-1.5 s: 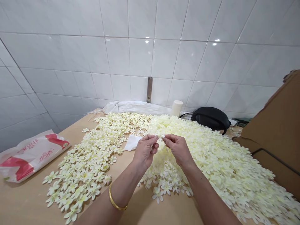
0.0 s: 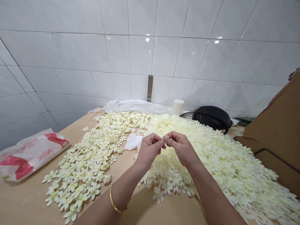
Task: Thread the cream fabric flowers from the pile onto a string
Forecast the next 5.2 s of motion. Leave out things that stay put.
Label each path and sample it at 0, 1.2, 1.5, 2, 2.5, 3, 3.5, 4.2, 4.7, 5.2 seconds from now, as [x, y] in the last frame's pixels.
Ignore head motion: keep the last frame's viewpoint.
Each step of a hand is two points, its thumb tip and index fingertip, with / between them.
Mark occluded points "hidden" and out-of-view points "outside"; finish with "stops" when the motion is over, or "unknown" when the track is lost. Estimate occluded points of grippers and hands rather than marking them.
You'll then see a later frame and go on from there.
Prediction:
cream fabric flower: [165, 140] [166, 158] [169, 193] [165, 217] [167, 217] outside stops
small stack of cream fabric flowers: hidden hidden hidden hidden hidden hidden [179, 198] [178, 193] [176, 187] [173, 183]
left hand: [166, 140]/[162, 144] [164, 162]/[163, 162] [167, 200]/[167, 201] outside outside [162, 186]/[161, 185] [182, 203]/[179, 194] [182, 197]/[173, 191] [180, 189]/[172, 187] [175, 187]/[173, 178]
right hand: [163, 137]/[167, 143] [172, 158]/[168, 159] [180, 200]/[174, 202] outside [173, 224]/outside [182, 203]/[185, 202] [182, 202]/[182, 199] [183, 195]/[181, 189] [180, 187]/[175, 181] [177, 181]/[174, 177]

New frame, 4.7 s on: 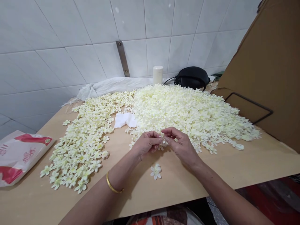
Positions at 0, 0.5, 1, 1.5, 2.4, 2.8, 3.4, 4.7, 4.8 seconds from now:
small stack of cream fabric flowers: [163, 139] [161, 138] [160, 137] [159, 134] [146, 131] [143, 133] [138, 136] [150, 130] [150, 130]
left hand: [166, 139]/[160, 140] [162, 139]/[160, 134] [159, 137]/[157, 136] [157, 135]/[156, 132] [148, 127]/[146, 131] [138, 119]/[141, 128] [133, 117]/[144, 125] [151, 131]/[149, 130] [150, 129]/[148, 131]
right hand: [166, 138]/[162, 135] [163, 135]/[161, 133] [160, 137]/[158, 134] [160, 132]/[163, 135] [157, 121]/[160, 130] [159, 149]/[158, 151] [160, 138]/[156, 132] [153, 132]/[153, 138] [153, 131]/[154, 139]

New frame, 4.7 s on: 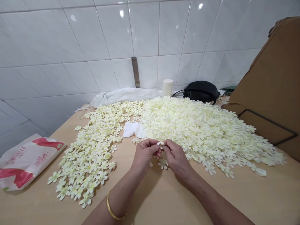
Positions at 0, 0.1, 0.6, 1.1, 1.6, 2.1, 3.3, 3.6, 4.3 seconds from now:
small stack of cream fabric flowers: [161, 144] [161, 144] [161, 143] [161, 146] [155, 140] [162, 146] [166, 147] [160, 145] [168, 146]
left hand: [163, 145]/[160, 144] [162, 144]/[159, 145] [162, 142]/[156, 149] [162, 140]/[157, 147] [157, 139]/[154, 139] [163, 145]/[160, 147] [167, 148]/[164, 153] [163, 144]/[157, 141] [172, 152]/[168, 153]
right hand: [164, 146]/[164, 153] [164, 146]/[165, 154] [167, 146]/[161, 144] [166, 146]/[163, 147] [173, 143]/[169, 145] [164, 146]/[165, 143] [170, 140]/[170, 144] [172, 139]/[171, 141] [169, 140]/[173, 152]

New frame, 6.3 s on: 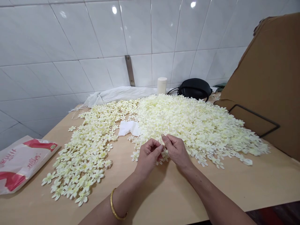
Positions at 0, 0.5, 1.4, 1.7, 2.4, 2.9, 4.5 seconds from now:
left hand: [164, 145]/[161, 150] [160, 143]/[157, 148] [162, 141]/[157, 149] [162, 141]/[158, 151] [162, 142]/[158, 147] [163, 143]/[159, 146] [147, 148]/[143, 156]
right hand: [162, 136]/[169, 148] [162, 142]/[159, 143] [159, 141]/[163, 143] [161, 136]/[165, 147] [171, 129]/[174, 139] [163, 136]/[172, 147] unknown

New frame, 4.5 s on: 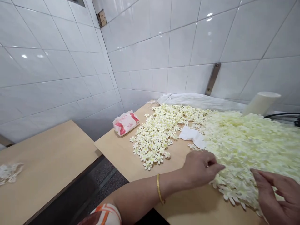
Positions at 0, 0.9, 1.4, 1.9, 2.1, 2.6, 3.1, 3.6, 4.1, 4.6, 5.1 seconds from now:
small stack of cream fabric flowers: hidden hidden hidden hidden hidden [194, 143] [233, 153] [229, 153] [228, 151] [226, 154] [225, 154]
pile of stacked cream fabric flowers: [157, 131] [162, 136] [163, 133] [161, 131] [160, 128] [163, 133] stops
left hand: [225, 168]/[216, 172] [162, 156]/[158, 144] [180, 153]/[178, 146] [178, 172]/[184, 163] [177, 169]/[179, 159] [193, 142]/[195, 139] [241, 156]/[228, 152] [230, 154]/[222, 154] [230, 153]/[223, 151] [224, 157]/[224, 161] [222, 154]/[222, 156]

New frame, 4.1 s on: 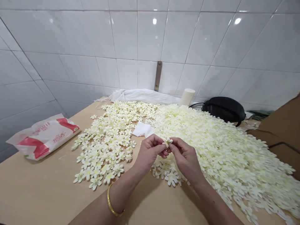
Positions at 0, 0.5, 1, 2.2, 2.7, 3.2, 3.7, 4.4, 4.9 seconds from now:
left hand: [168, 145]/[164, 144] [165, 149]/[165, 154] [164, 147]/[164, 149] [166, 142]/[166, 147] [163, 137]/[166, 145] [169, 144]/[167, 145] [167, 147]/[165, 148] stops
right hand: [169, 145]/[165, 144] [169, 146]/[163, 146] [167, 147]/[165, 144] [171, 149]/[164, 148] [172, 149]/[165, 149] [173, 145]/[169, 146] [172, 145]/[170, 146] [181, 141]/[179, 141] [203, 133]/[202, 130]

